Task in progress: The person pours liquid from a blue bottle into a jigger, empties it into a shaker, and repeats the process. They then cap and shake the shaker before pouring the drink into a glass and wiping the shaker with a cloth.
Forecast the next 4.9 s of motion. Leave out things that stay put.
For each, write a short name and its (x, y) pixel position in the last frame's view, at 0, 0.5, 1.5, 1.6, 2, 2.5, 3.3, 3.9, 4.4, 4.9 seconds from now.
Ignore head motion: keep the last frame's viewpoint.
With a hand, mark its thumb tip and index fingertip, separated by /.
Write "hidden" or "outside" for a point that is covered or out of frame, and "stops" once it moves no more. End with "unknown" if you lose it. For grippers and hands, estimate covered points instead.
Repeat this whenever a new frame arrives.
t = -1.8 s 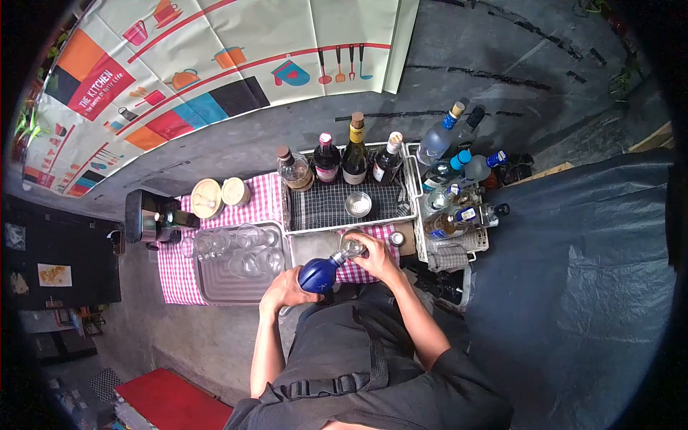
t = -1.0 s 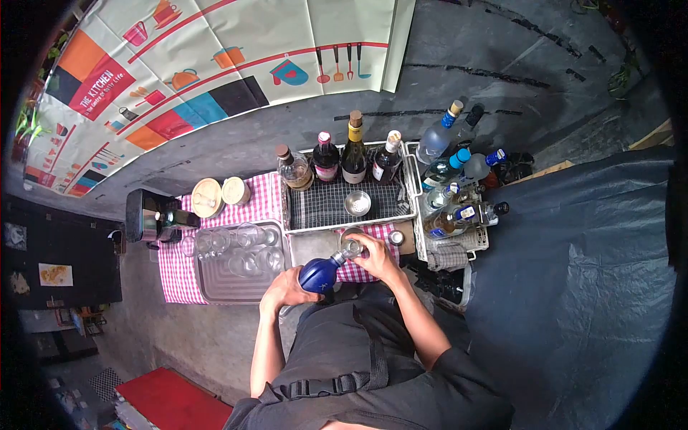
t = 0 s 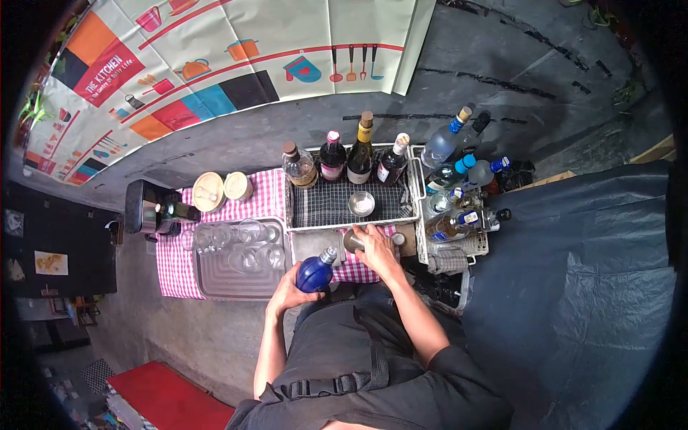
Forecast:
blue liquor bottle: (314, 275) (317, 274) (318, 274) (317, 274) (317, 274) (317, 274) (310, 275) (301, 282) (281, 292) (268, 303)
small clear glass jigger: (358, 242) (354, 245) (354, 248) (354, 248) (353, 248) (353, 248) (359, 242) (355, 240) (317, 251) (310, 245)
left hand: (322, 296)/(314, 266) (323, 296)/(314, 266) (318, 297)/(306, 272) (318, 298)/(306, 272) (317, 297)/(306, 273) (318, 298)/(306, 274) (322, 296)/(313, 263) (314, 302)/(301, 268) (295, 309)/(280, 278) (281, 320)/(270, 289)
right hand: (358, 252)/(355, 226) (354, 257)/(352, 233) (357, 257)/(350, 237) (357, 257)/(350, 237) (357, 257)/(350, 237) (357, 258)/(350, 237) (357, 251)/(358, 226) (358, 250)/(356, 223) (318, 262)/(317, 241) (304, 251)/(319, 235)

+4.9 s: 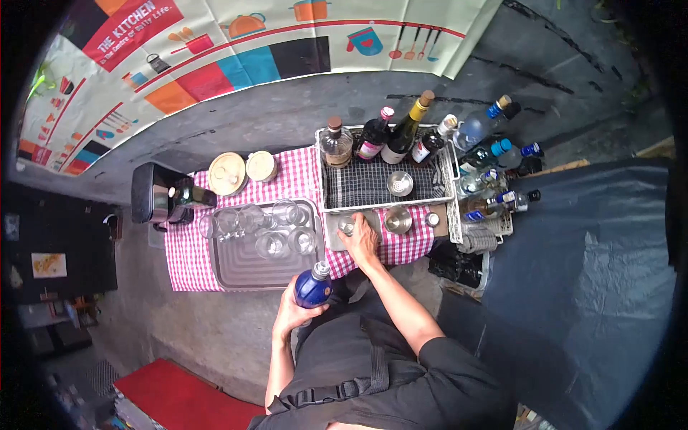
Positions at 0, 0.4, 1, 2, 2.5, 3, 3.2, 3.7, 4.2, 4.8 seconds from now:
blue liquor bottle: (312, 290) (313, 284) (330, 272) (354, 250) (352, 248) (353, 251) (358, 261) (349, 299) (348, 329) (371, 361)
small clear glass jigger: (346, 227) (348, 232) (425, 236) (422, 187) stops
silver bottle cap: (432, 219) (432, 219) (432, 219) (432, 219) (434, 219) (433, 223) (421, 222) (383, 284) (387, 323) (404, 343)
left hand: (328, 308)/(313, 275) (325, 306)/(316, 272) (343, 294)/(333, 258) (373, 265)/(353, 240) (372, 266)/(352, 239) (372, 271)/(353, 239) (375, 282)/(358, 246) (357, 323)/(354, 284) (346, 353)/(357, 321) (378, 380)/(378, 346)
right hand: (340, 233)/(355, 216) (343, 242)/(352, 222) (418, 240)/(436, 224) (416, 195)/(428, 177) (432, 211)/(441, 203) (429, 221)/(438, 208) (427, 222)/(433, 212) (389, 302)/(378, 277) (398, 343)/(382, 326) (394, 373)/(416, 345)

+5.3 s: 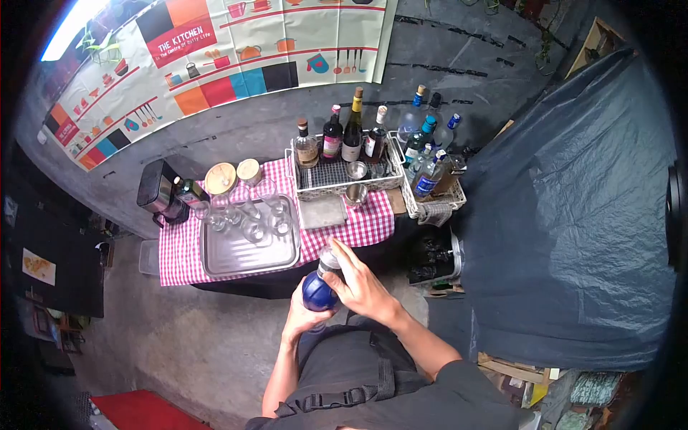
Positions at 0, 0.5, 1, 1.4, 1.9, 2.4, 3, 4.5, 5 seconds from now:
blue liquor bottle: (319, 292) (283, 277) (263, 261) (263, 262) (253, 241) (243, 150) (262, 148) (268, 161) (268, 160)
silver bottle cap: (330, 258) (286, 242) (250, 221) (257, 225) (251, 202) (251, 113) (262, 127) (262, 143) (261, 141)
left hand: (337, 313)/(325, 281) (287, 295)/(283, 259) (260, 276)/(257, 242) (257, 276)/(256, 244) (252, 264)/(256, 229) (246, 167)/(244, 130) (266, 153)/(258, 130) (265, 167)/(259, 145) (290, 176)/(280, 159)
right hand: (324, 271)/(331, 240) (263, 240)/(272, 231) (245, 227)/(257, 204) (252, 229)/(256, 208) (234, 210)/(251, 186) (228, 128)/(240, 92) (257, 134)/(261, 115) (264, 158)/(273, 138) (343, 191)/(351, 184)

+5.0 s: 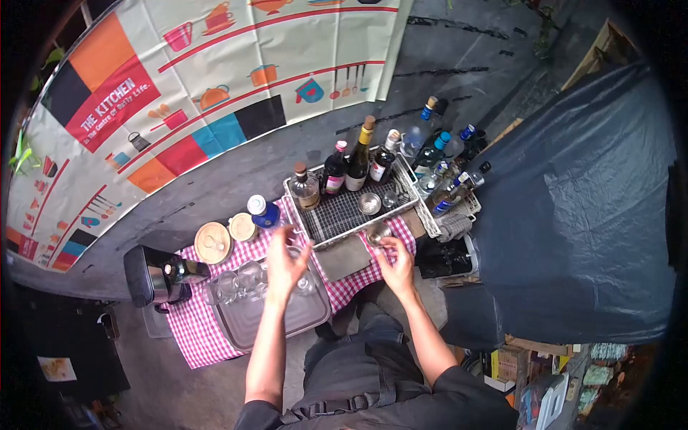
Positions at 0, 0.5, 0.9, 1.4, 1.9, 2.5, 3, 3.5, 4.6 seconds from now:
steel cocktail shaker cup: (378, 233) (378, 235) (376, 240) (361, 259) (356, 286) (356, 310) (360, 320) (367, 321) (360, 298)
domed steel shaker lid: (369, 203) (369, 203) (368, 203) (363, 201) (379, 271) (358, 304) (365, 315) (372, 316) (359, 293)
folded grey cloth: (343, 258) (343, 258) (343, 258) (343, 258) (343, 258) (343, 258) (343, 258) (343, 258) (381, 240)
left hand: (312, 248)/(292, 228) (394, 254)/(367, 228) (386, 248)/(363, 230) (378, 262)/(349, 249) (373, 291)/(343, 274) (370, 316)/(347, 291) (377, 326)/(358, 299) (385, 328)/(365, 301) (375, 297)/(350, 282)
right hand: (376, 250)/(383, 239) (398, 223)/(401, 213) (371, 217)/(366, 188) (365, 215)/(362, 186) (381, 290)/(372, 253) (364, 324)/(357, 287) (367, 331)/(362, 299) (373, 334)/(369, 301) (392, 243)/(398, 242)

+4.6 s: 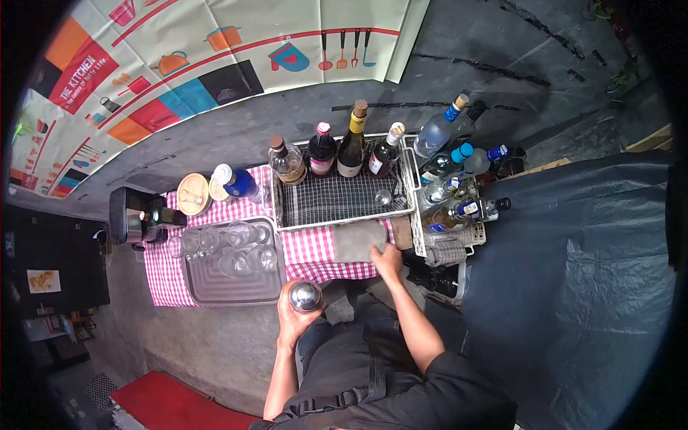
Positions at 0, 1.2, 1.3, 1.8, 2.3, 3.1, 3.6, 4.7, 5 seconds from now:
steel cocktail shaker cup: (304, 301) (274, 311) (273, 312) (264, 336) (244, 355) (234, 407) (224, 414) (185, 414) (182, 418)
domed steel shaker lid: (305, 296) (274, 306) (273, 307) (265, 330) (246, 349) (232, 403) (220, 407) (183, 409) (181, 416)
folded grey cloth: (359, 241) (313, 247) (314, 247) (308, 252) stops
left hand: (321, 306)/(299, 282) (294, 317)/(269, 292) (293, 319)/(268, 295) (287, 348)/(272, 310) (264, 360)/(240, 333) (259, 400)/(235, 376) (247, 411)/(226, 394) (208, 419)/(198, 402) (201, 414)/(182, 399)
right hand: (370, 247)/(380, 247) (323, 251)/(333, 240) (326, 254)/(336, 242) (254, 361)/(236, 327) (233, 364)/(229, 341) (236, 422)/(208, 410) (223, 426)/(201, 407) (177, 423)/(167, 408) (180, 427)/(164, 417)

